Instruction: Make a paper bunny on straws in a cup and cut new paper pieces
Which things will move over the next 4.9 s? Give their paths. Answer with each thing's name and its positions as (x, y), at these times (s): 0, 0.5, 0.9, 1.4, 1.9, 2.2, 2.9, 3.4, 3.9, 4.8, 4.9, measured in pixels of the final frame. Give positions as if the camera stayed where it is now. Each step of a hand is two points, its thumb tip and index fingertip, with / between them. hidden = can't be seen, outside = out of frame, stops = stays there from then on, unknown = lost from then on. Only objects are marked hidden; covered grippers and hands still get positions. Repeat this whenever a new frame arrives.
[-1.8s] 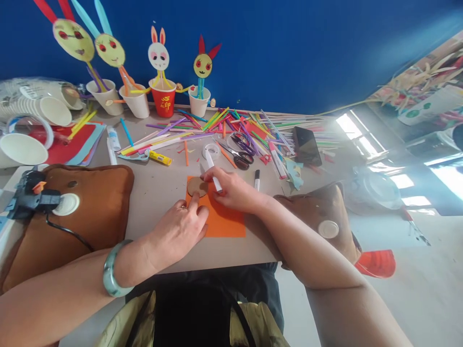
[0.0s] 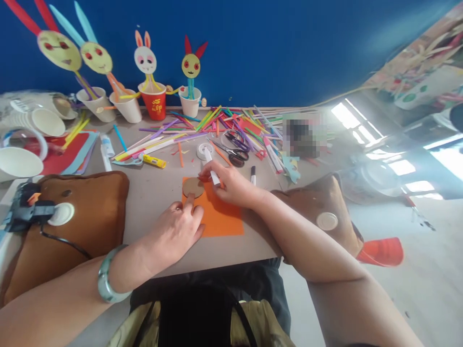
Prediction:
white marker pen: (212, 167) (218, 161) (216, 165) (215, 165) (203, 169) (188, 164) (182, 165) (179, 166) (178, 166) (178, 170) (178, 170)
brown cardboard disc: (192, 188) (193, 187) (194, 187) (193, 188) (184, 189) (182, 191) (183, 191) (183, 192) (184, 192) (188, 193) (190, 192)
left hand: (197, 220)/(195, 219) (196, 219)/(194, 219) (198, 221)/(195, 220) (199, 219)/(196, 219) (187, 218)/(196, 215) (187, 217)/(194, 214) (190, 218)/(196, 210) (189, 217)/(197, 209) (191, 217)/(197, 209) (196, 217)/(201, 213) (198, 217)/(203, 214)
right hand: (219, 187)/(202, 178) (219, 179)/(206, 169) (216, 182)/(204, 172) (214, 177)/(203, 169) (189, 172)/(194, 170) (177, 169)/(186, 172) (170, 173)/(186, 176) (168, 174)/(183, 175) (166, 175)/(183, 177) (169, 180)/(182, 184) (170, 182)/(182, 185)

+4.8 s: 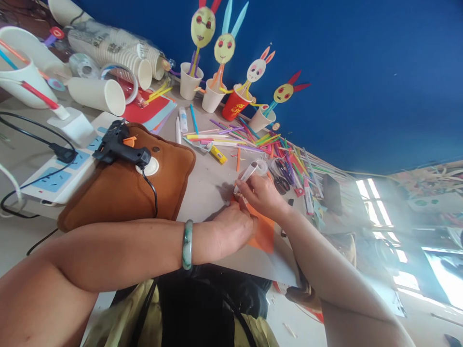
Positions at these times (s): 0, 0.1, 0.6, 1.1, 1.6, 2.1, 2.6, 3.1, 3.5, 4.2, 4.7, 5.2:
white marker pen: (247, 174) (246, 174) (243, 174) (278, 182) (280, 190) (275, 191) stops
brown cardboard disc: (239, 197) (240, 197) (240, 197) (243, 194) (244, 212) (233, 209) (217, 197) (199, 183) stops
orange paper sheet: (261, 227) (261, 227) (261, 227) (261, 227) (261, 227) (261, 227) (254, 220) stops
left hand: (238, 221)/(241, 219) (239, 222)/(241, 220) (239, 223)/(242, 218) (236, 221)/(239, 222) (243, 229)/(243, 236) (232, 219)/(234, 225) (220, 190)/(216, 193) (253, 220)/(248, 225) (239, 226)/(239, 231) stops
right hand: (236, 180)/(241, 187) (236, 181)/(240, 188) (234, 179)/(238, 183) (266, 180)/(262, 180) (276, 186)/(269, 178) (270, 195)/(265, 183) (264, 196)/(262, 183) (259, 201)/(260, 184) (262, 199)/(262, 185) stops

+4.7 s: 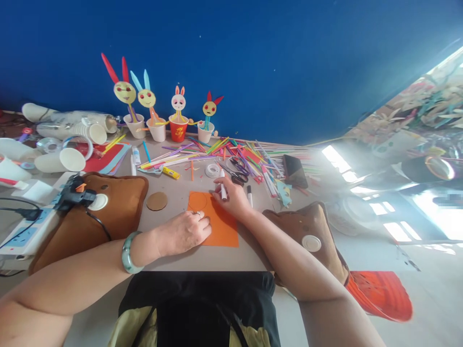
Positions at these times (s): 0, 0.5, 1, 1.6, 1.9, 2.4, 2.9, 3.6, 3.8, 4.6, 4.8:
white marker pen: (223, 186) (223, 187) (222, 186) (222, 187) (222, 186) (223, 185) (180, 167) (214, 172) (228, 188) (224, 191) (224, 190)
yellow glue stick: (171, 173) (171, 173) (171, 173) (171, 173) (171, 173) (171, 173) (171, 173) (207, 180) (216, 187) (213, 193) (213, 192)
right hand: (216, 194)/(213, 184) (216, 195)/(213, 185) (216, 194)/(213, 185) (216, 194)/(213, 185) (216, 195)/(213, 185) (216, 191)/(214, 184) (177, 176)/(174, 166) (207, 183)/(204, 173) (214, 191)/(218, 182) (212, 197)/(215, 190) (213, 196)/(216, 188)

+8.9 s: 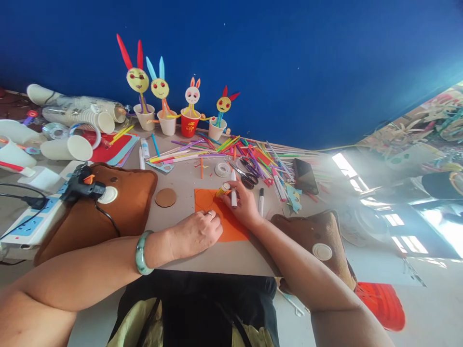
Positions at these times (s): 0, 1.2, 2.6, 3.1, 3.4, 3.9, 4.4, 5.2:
white marker pen: (234, 190) (235, 188) (316, 249) (305, 220) (315, 211) (301, 198) (287, 188) (268, 161)
yellow glue stick: (222, 190) (224, 188) (184, 182) stops
brown hot water bag: (315, 245) (315, 245) (309, 261) (314, 264) (315, 262) (316, 253) (323, 236) (323, 236)
right hand: (222, 194)/(225, 188) (224, 194)/(223, 185) (295, 247)/(299, 235) (290, 220)/(293, 215) (297, 208)/(302, 210) (289, 197)/(295, 197) (277, 195)/(274, 188) (258, 162)/(259, 158)

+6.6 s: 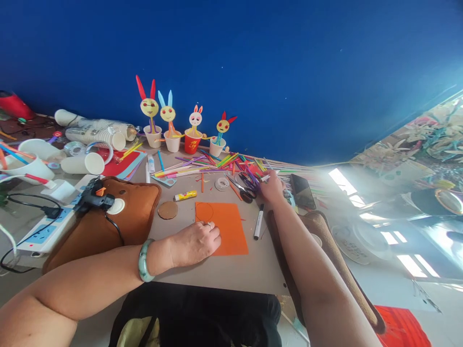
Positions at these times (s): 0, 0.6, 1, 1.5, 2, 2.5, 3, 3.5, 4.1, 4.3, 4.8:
white marker pen: (267, 177) (266, 177) (270, 176) (268, 177) (270, 176) (277, 174) (247, 180) (236, 224) (230, 227) (229, 220) (228, 179)
orange paper sheet: (221, 227) (221, 227) (221, 227) (217, 231) (213, 234) (211, 239) (209, 238) (202, 247) (194, 248) (188, 243) (188, 246)
red paper scrap: (256, 171) (258, 170) (259, 170) (258, 167) (260, 165) (265, 162) (229, 183) (219, 227) (214, 231) stops
left hand: (208, 240)/(210, 245) (209, 240)/(210, 245) (207, 238)/(209, 244) (208, 238)/(210, 244) (205, 240)/(208, 246) (207, 241)/(208, 247) (214, 259)/(208, 247) (202, 273)/(199, 263) (185, 284)/(192, 260) (182, 278)/(188, 256) (177, 284)/(186, 257)
right hand: (262, 183)/(262, 175) (262, 181)/(261, 175) (262, 178)/(264, 173) (262, 174)/(261, 173) (265, 171)/(263, 170) (269, 170)/(267, 169) (240, 183)/(235, 183) (240, 228)/(230, 227) (234, 240)/(220, 229) (235, 229)/(219, 220) (222, 190)/(221, 182)

